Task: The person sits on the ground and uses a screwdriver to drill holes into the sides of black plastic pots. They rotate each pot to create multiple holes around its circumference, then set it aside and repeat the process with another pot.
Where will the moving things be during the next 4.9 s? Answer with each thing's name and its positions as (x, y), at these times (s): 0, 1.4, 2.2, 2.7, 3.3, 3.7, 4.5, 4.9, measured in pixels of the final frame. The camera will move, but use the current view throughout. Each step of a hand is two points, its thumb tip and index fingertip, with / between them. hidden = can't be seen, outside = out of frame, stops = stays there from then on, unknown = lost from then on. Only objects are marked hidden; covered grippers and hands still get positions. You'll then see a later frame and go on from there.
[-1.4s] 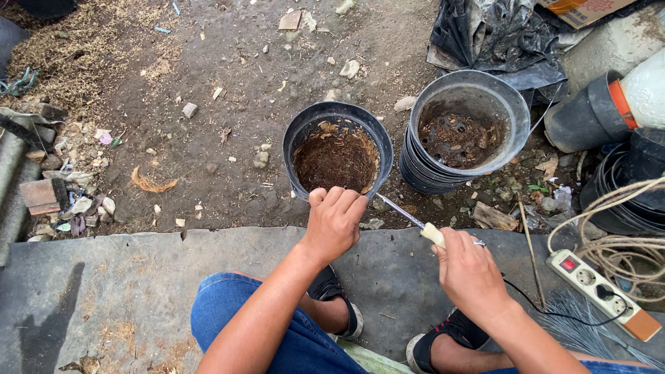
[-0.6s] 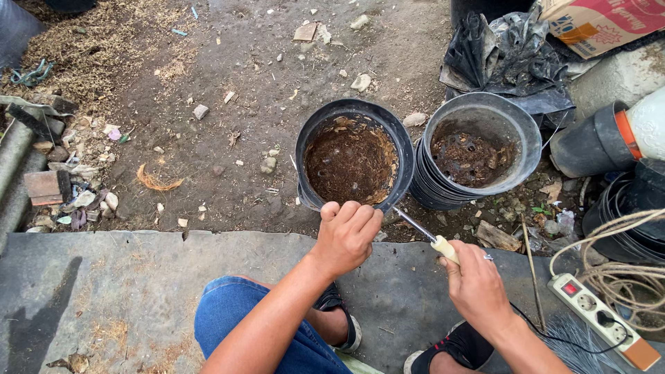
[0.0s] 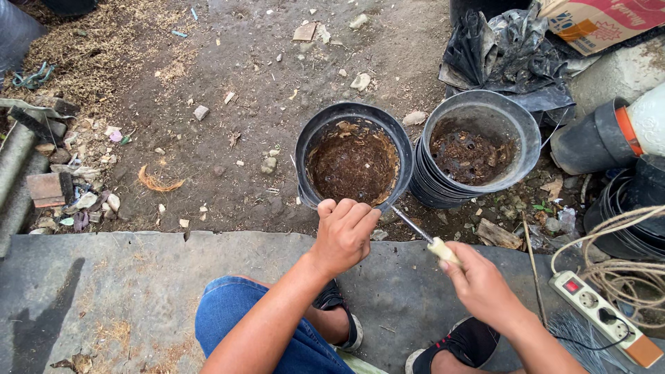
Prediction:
soldering iron with cream handle: (433, 243) (485, 193) (420, 228) (450, 219) (469, 213) (466, 215) (433, 232) (421, 242)
black plastic pot with brown soil residue: (353, 161) (414, 198) (373, 208) (383, 211) (402, 209) (400, 208) (365, 200) (345, 191)
left hand: (368, 223)/(379, 210) (356, 226)/(370, 217) (363, 207)/(363, 200) (362, 219)/(363, 212) (390, 270)/(396, 259) (393, 264)/(404, 255) (356, 214)/(352, 204) (354, 211)/(351, 201)
right hand: (441, 263)/(439, 251) (464, 214)/(468, 217) (429, 253)/(432, 240) (447, 241)/(448, 236) (446, 234)/(449, 239) (444, 234)/(446, 239) (442, 253)/(442, 246) (434, 262)/(437, 246)

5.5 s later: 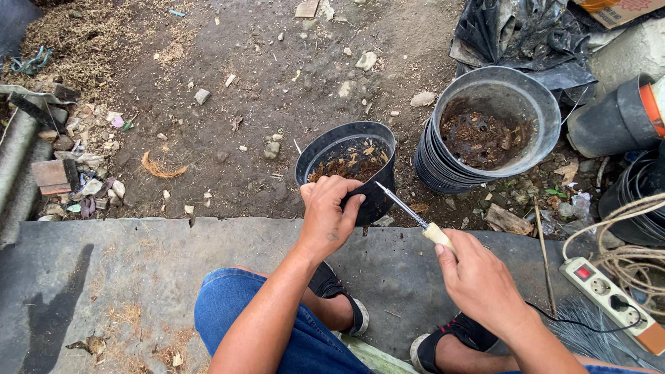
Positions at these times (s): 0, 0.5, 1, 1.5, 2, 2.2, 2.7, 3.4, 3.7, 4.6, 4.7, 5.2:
soldering iron with cream handle: (428, 229) (428, 229) (426, 231) (429, 229) (431, 227) (431, 228) (424, 235) (423, 231) (424, 237) (442, 230) (449, 226) (462, 218)
black plastic pot with brown soil residue: (348, 171) (344, 167) (340, 162) (340, 156) (339, 154) (339, 153) (341, 150) (341, 148) (344, 144) (323, 133) (320, 142) (337, 156)
left hand: (362, 197)/(362, 189) (361, 198)/(363, 189) (357, 200)/(365, 189) (357, 202)/(368, 191) (356, 205)/(369, 192) (357, 207)/(370, 192) (358, 207)/(370, 193) (359, 207)/(370, 193) (362, 207)/(372, 195) (343, 195)/(349, 185) (335, 182)/(332, 177) (320, 168)/(316, 159)
right hand: (439, 247)/(442, 234) (439, 248)/(442, 234) (437, 247)/(438, 238) (442, 248)/(447, 238) (443, 249)/(451, 234) (441, 248)/(450, 232) (436, 248)/(428, 260) (436, 249)/(434, 247) (438, 250)/(423, 254) (456, 247)/(444, 252) (464, 243)/(448, 246) (476, 240)/(460, 237)

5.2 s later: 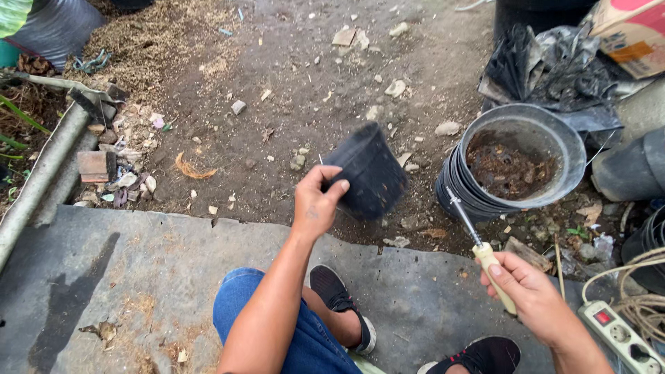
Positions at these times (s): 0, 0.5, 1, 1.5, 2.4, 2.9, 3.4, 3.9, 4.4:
soldering iron with cream handle: (480, 246) (477, 251) (525, 230) (586, 218) (568, 191) (528, 212) (498, 209) (458, 245) (447, 251)
dusty grey-black plastic pot: (521, 156) (521, 156) (521, 156) (515, 154) (496, 116) (447, 262) (433, 229) (393, 208) (390, 195)
left hand: (346, 182)/(343, 173) (365, 193)/(370, 189) (379, 205)/(380, 179) (467, 203)/(473, 200) (442, 135)/(443, 129) (407, 236)/(408, 234) (425, 251)/(429, 241) (392, 215)/(393, 205) (388, 200)/(386, 194)
right hand: (493, 269)/(476, 265) (489, 274)/(478, 268) (528, 258)/(514, 250) (552, 227)/(555, 226) (538, 179)/(546, 193) (492, 244)/(499, 222) (466, 238)/(478, 221) (462, 269)/(460, 259) (458, 274)/(456, 262)

